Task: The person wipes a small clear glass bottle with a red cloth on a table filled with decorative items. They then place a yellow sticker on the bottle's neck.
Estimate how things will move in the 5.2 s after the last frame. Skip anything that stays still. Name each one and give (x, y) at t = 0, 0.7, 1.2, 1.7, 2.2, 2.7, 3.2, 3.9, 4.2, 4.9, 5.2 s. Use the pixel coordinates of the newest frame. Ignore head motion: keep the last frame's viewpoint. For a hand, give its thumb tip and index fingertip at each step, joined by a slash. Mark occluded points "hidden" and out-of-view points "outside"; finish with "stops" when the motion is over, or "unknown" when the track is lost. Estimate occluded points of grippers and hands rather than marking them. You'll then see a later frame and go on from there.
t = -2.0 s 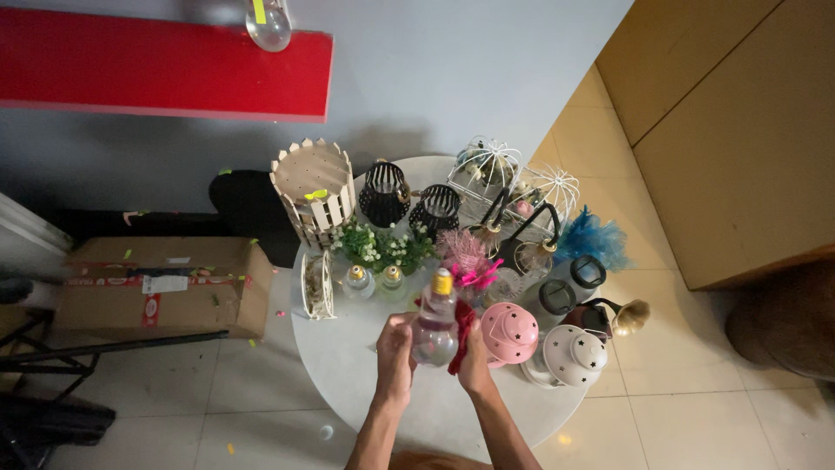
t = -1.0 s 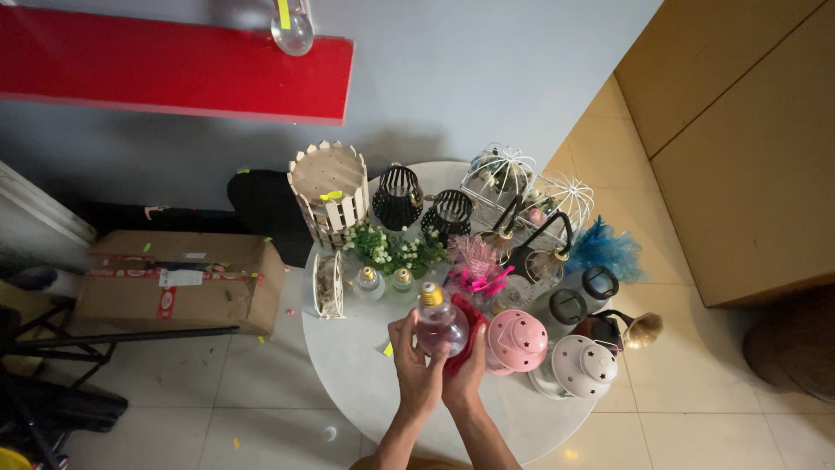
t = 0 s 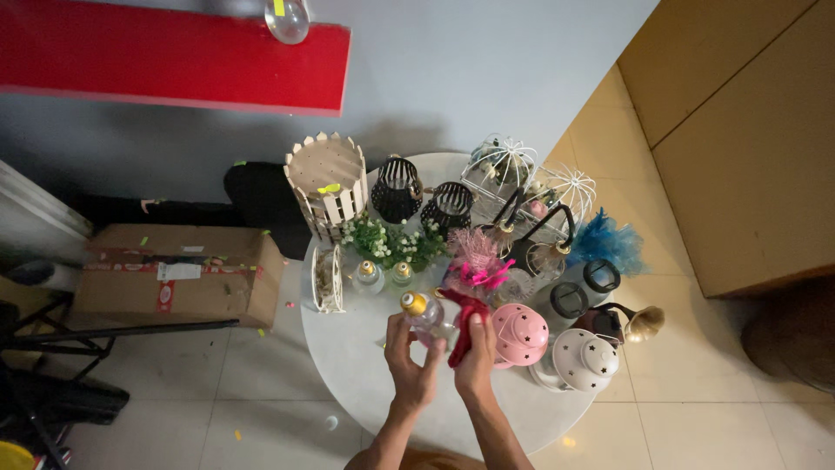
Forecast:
clear bulb-shaped bottle with gold cap: (425, 319) (419, 316) (421, 319) (410, 302) (442, 329) (416, 305) (443, 337) (438, 323) (443, 330) (449, 358) (439, 333)
red cloth: (465, 321) (447, 325) (444, 311) (434, 325) (459, 301) (441, 335) (464, 325) (453, 355) (460, 347) (475, 316) (453, 323)
left hand: (443, 338)/(426, 314) (417, 327)/(403, 312) (415, 329)/(408, 307) (405, 313)/(396, 300) (428, 324)/(430, 309) (403, 316)/(399, 300) (432, 339)/(431, 328) (425, 328)/(419, 312) (430, 330)/(430, 316) (439, 358)/(440, 345) (425, 337)/(426, 324)
right hand: (478, 315)/(467, 304) (452, 317)/(442, 297) (449, 300)/(442, 281) (439, 322)/(435, 299) (469, 298)/(462, 279) (442, 336)/(445, 301) (474, 321)/(466, 296) (456, 358)/(460, 320) (467, 341)/(461, 312) (499, 311)/(480, 302) (454, 328)/(456, 301)

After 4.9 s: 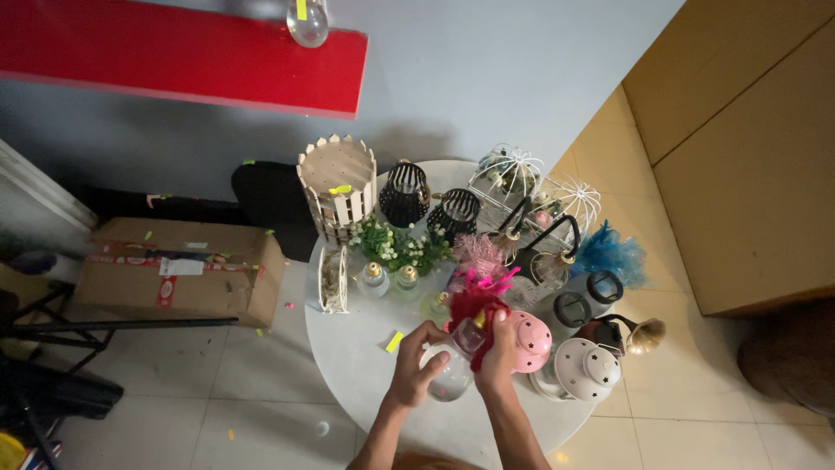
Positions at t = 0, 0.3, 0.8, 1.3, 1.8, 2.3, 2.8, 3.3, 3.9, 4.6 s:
clear bulb-shaped bottle with gold cap: (455, 359) (446, 335) (439, 343) (438, 360) (440, 365) (439, 359) (424, 325) (433, 335) (437, 330) (428, 327)
red cloth: (480, 320) (459, 326) (455, 335) (463, 331) (467, 340) (460, 325) (449, 343) (454, 344) (456, 348) (449, 337)
left hand: (447, 358)/(446, 346) (433, 337)/(433, 325) (425, 344)/(431, 332) (423, 349)/(430, 350) (426, 351)/(436, 352) (422, 349)/(431, 345) (421, 335)/(411, 322) (419, 339)/(423, 323) (421, 335)/(423, 314) (420, 335)/(416, 319)
right hand: (504, 315)/(485, 306) (461, 329)/(462, 304) (450, 327)/(457, 301) (463, 317)/(456, 303) (479, 311)/(468, 312) (468, 312)/(459, 297) (447, 338)/(449, 311) (462, 325)/(441, 308) (463, 329)/(450, 306) (457, 321)/(438, 301)

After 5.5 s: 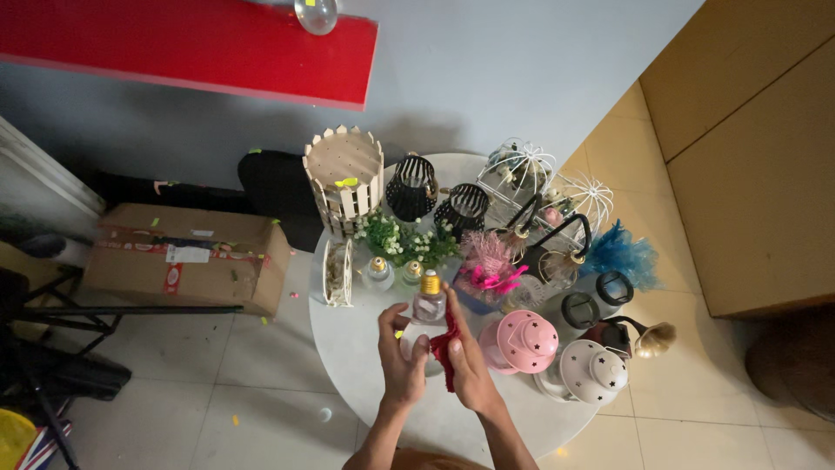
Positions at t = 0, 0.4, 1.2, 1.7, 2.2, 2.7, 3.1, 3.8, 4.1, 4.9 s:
clear bulb-shaped bottle with gold cap: (425, 328) (442, 348) (431, 318) (425, 313) (424, 309) (426, 306) (440, 310) stops
red cloth: (446, 345) (462, 310) (456, 336) (453, 332) (455, 336) (456, 339) (471, 339) (455, 336) (467, 331) (473, 329)
left hand: (426, 338)/(409, 310) (443, 357)/(436, 318) (420, 323)/(415, 308) (412, 316)/(405, 302) (411, 312)/(407, 301) (410, 315)/(411, 296) (440, 324)/(430, 299) (426, 326)/(424, 299) (434, 321)/(431, 305) (453, 332)/(432, 305)
right hand: (453, 341)/(452, 294) (480, 314)/(475, 265) (456, 345)/(461, 305) (434, 359)/(454, 307) (453, 360)/(455, 328) (458, 370)/(464, 323) (470, 360)/(474, 311) (453, 372)/(463, 318) (466, 338)/(470, 313) (476, 343)/(475, 306)

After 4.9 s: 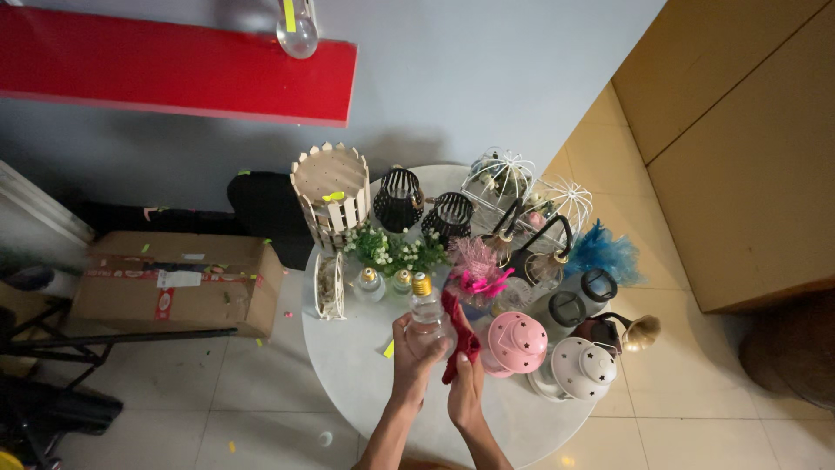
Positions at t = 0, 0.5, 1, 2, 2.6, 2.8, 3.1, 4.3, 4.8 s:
clear bulb-shaped bottle with gold cap: (428, 321) (421, 317) (423, 325) (416, 322) (423, 333) (420, 332) (429, 341) (411, 327) (405, 326)
red cloth: (461, 336) (452, 350) (449, 347) (444, 333) (450, 339) (450, 331) (448, 314) (442, 355) (440, 346)
left hand: (441, 340)/(420, 315) (429, 327)/(407, 305) (439, 335)/(411, 308) (423, 335)/(406, 319) (416, 339)/(416, 328) (407, 335)/(407, 323) (413, 340)/(419, 335) (409, 332)/(405, 314) (409, 336)/(391, 317)
right hand: (464, 349)/(461, 313) (468, 348)/(451, 327) (455, 339)/(445, 317) (446, 351)/(443, 325) (452, 357)/(445, 338) (451, 353)/(451, 320) (448, 339)/(447, 298) (453, 351)/(437, 331) (445, 364)/(441, 335)

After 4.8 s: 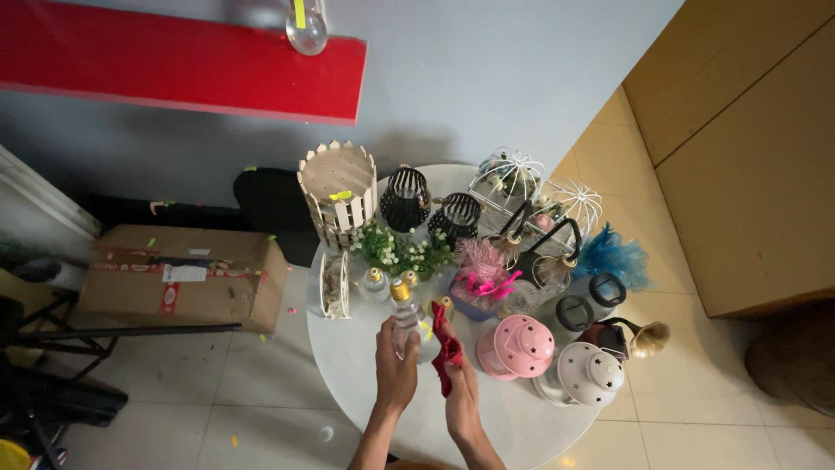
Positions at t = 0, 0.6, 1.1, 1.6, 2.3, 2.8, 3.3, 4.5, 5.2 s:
clear bulb-shaped bottle with gold cap: (411, 325) (418, 327) (417, 324) (418, 333) (415, 327) (423, 347) (419, 347) (427, 374) (427, 345)
red cloth: (446, 346) (442, 330) (443, 329) (427, 321) (428, 333) (440, 317) (431, 323) (452, 332) (446, 330)
left hand: (415, 335)/(397, 316) (415, 332)/(409, 321) (406, 326)/(409, 318) (407, 330)/(410, 321) (408, 329)/(405, 317) (414, 339)/(419, 336) (421, 343)/(411, 339) (417, 354)/(426, 364) (419, 344)/(417, 340)
right hand: (451, 365)/(447, 335) (446, 345)/(443, 321) (447, 340)/(439, 316) (437, 350)/(429, 307) (435, 361)/(435, 315) (445, 332)/(442, 295) (436, 350)/(434, 304) (460, 342)/(446, 330) (448, 338)/(465, 301)

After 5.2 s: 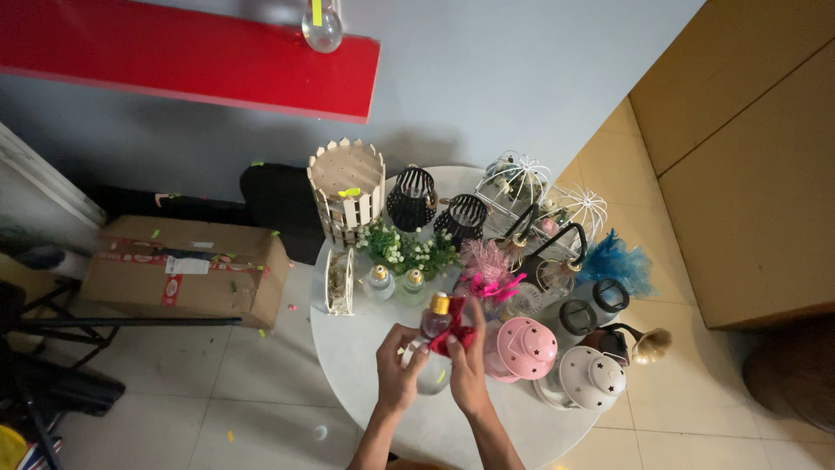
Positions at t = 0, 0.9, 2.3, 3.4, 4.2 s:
clear bulb-shaped bottle with gold cap: (433, 347) (422, 328) (446, 337) (421, 329) (421, 330)
red cloth: (453, 333) (449, 349) (467, 361) (451, 354) (439, 355)
left hand: (426, 346)/(424, 342) (425, 338)/(413, 323) (454, 353)/(428, 326) (424, 337)/(424, 328) (424, 340)/(423, 331)
right hand: (455, 341)/(472, 304) (449, 359)/(456, 323) (473, 344)/(451, 325) (448, 366)/(460, 331) (434, 371)/(448, 338)

